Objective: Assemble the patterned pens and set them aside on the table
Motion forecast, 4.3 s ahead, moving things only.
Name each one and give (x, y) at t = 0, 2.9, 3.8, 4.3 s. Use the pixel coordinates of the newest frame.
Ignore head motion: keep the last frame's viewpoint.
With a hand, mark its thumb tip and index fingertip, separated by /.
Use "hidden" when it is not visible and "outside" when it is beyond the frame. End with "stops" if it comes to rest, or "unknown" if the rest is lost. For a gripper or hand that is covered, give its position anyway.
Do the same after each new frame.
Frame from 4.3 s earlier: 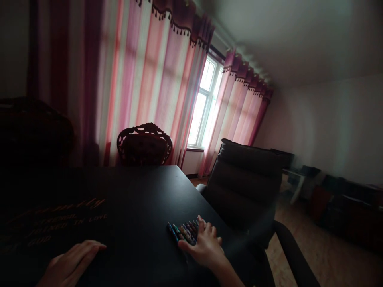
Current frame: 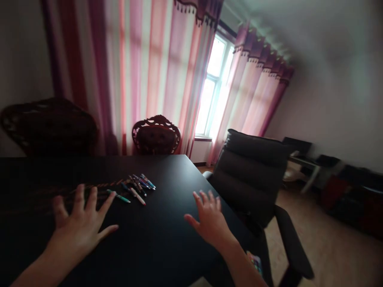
green patterned pen: (119, 196) hidden (147, 211) (145, 212)
right hand: (187, 217)/(188, 210) (172, 229)/(172, 221) (153, 207)/(154, 208) (154, 207)/(154, 207)

